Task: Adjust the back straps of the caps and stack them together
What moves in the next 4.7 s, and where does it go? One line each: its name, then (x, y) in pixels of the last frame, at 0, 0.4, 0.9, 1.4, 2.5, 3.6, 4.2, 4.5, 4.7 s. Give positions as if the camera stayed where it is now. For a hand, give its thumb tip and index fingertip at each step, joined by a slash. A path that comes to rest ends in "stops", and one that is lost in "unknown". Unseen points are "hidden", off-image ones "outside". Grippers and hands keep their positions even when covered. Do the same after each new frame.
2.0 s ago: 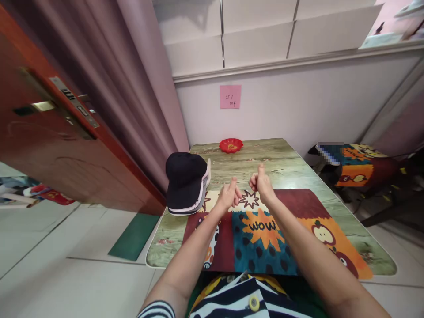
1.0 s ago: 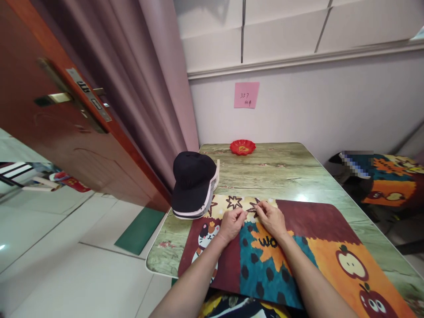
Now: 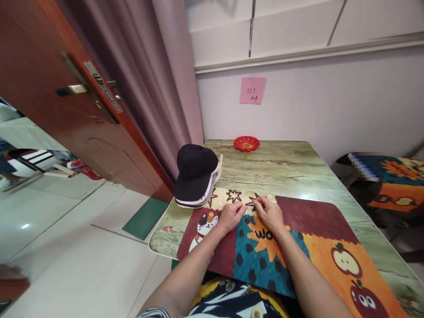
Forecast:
black baseball cap: (195, 170) (195, 170) (195, 170) (195, 170) (198, 172) (197, 171) (194, 168) (193, 159) (225, 169)
left hand: (246, 207)/(240, 216) (246, 207)/(240, 216) (246, 207)/(240, 216) (246, 207)/(240, 216) (203, 163)/(182, 148) (199, 159)/(179, 146) (194, 157)/(176, 143) (194, 149)/(170, 132) (225, 161)/(202, 139)

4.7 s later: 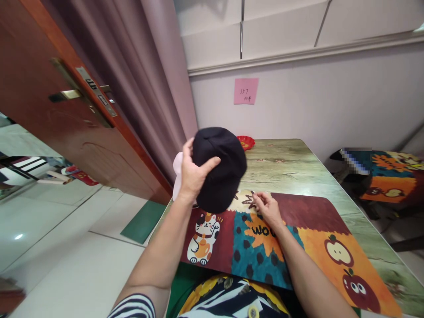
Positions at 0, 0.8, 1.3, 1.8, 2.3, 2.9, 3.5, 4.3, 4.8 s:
black baseball cap: (219, 169) (258, 182) (253, 189) (257, 193) (265, 199) (258, 188) (251, 182) (246, 182) (249, 185)
left hand: (218, 160)/(196, 139) (251, 196)/(237, 176) (253, 192)/(240, 171) (235, 205)/(240, 196) (257, 184)/(262, 180) (256, 192)/(253, 189) (246, 169)/(246, 168) (245, 169)/(245, 170) (249, 174)/(248, 169)
right hand: (254, 196)/(253, 198) (265, 194)/(266, 186) (262, 197)/(262, 194) unknown

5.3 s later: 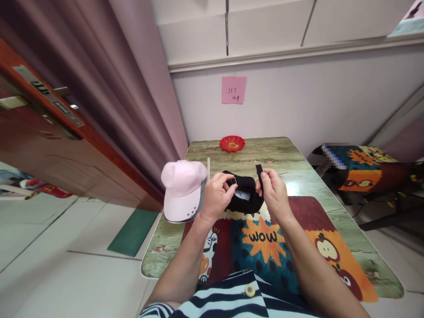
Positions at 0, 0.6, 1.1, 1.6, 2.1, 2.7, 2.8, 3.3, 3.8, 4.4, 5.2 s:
left hand: (236, 185)/(236, 180) (243, 188)/(241, 181) (244, 190)/(242, 183) (244, 194)/(244, 186) (243, 186)/(238, 184) (239, 184)/(234, 190) (236, 183)/(231, 189) (232, 179)/(228, 180) (237, 183)/(234, 184) (239, 180)/(232, 184) (243, 192)/(242, 188)
right hand: (260, 172)/(257, 176) (249, 181)/(249, 188) (247, 184)/(246, 191) (246, 187)/(246, 191) (249, 182)/(246, 188) (239, 194)/(241, 187) (240, 193)/(242, 187) (242, 193)/(242, 185) (249, 194)/(247, 190) (239, 184)/(236, 182) (247, 176)/(247, 184)

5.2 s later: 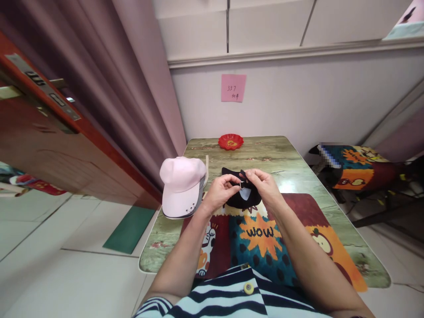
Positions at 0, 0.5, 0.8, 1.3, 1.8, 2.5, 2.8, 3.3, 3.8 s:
left hand: (242, 188)/(241, 184) (242, 185)/(239, 183) (244, 186)/(241, 185) (244, 191)/(242, 185) (241, 194)/(248, 189) (241, 194)/(248, 190) (242, 194)/(247, 190) stops
right hand: (246, 172)/(246, 180) (246, 181)/(250, 185) (246, 182)/(249, 186) (246, 185)/(249, 188) (250, 188)/(251, 191) (250, 189)/(251, 191) (247, 187)/(249, 191) stops

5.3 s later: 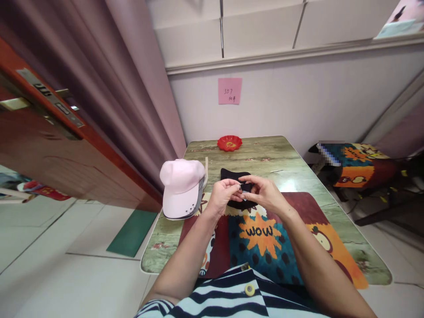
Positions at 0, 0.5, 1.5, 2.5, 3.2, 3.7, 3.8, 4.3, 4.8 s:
black baseball cap: (241, 191) (238, 192) (238, 192) (236, 193) (235, 200) (244, 203) (243, 213) (279, 156) (296, 179)
left hand: (243, 186)/(239, 186) (232, 186)/(231, 185) (236, 186)/(234, 189) (219, 190)/(228, 183) (219, 188)/(219, 184) (219, 178)/(218, 177) (219, 182)/(218, 181) (232, 160)/(235, 159) (235, 206)/(238, 205)
right hand: (241, 194)/(240, 182) (241, 189)/(239, 183) (243, 187)/(243, 190) (263, 184)/(254, 177) (252, 190)/(253, 191) (285, 191)/(257, 189) (283, 208)/(260, 199) (302, 184)/(303, 173) (318, 196)/(318, 192)

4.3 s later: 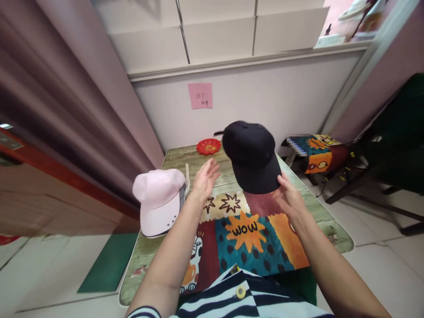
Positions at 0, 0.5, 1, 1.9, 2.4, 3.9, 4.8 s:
black baseball cap: (252, 155) (273, 174) (273, 175) (273, 181) stops
pink baseball cap: (159, 199) (159, 199) (159, 199) (162, 204) (163, 202) (220, 196) (221, 213)
left hand: (210, 165)/(213, 163) (219, 210)/(222, 209) (220, 212)/(224, 212) (168, 185)/(153, 177) (160, 193)/(148, 181) (213, 203)/(216, 194) (211, 204)/(212, 202)
right hand: (275, 179)/(275, 168) (292, 186)/(292, 182) (274, 190)/(278, 185) (273, 195)/(272, 193) (266, 197)/(266, 192) (223, 202)/(222, 200) (225, 204)/(226, 208)

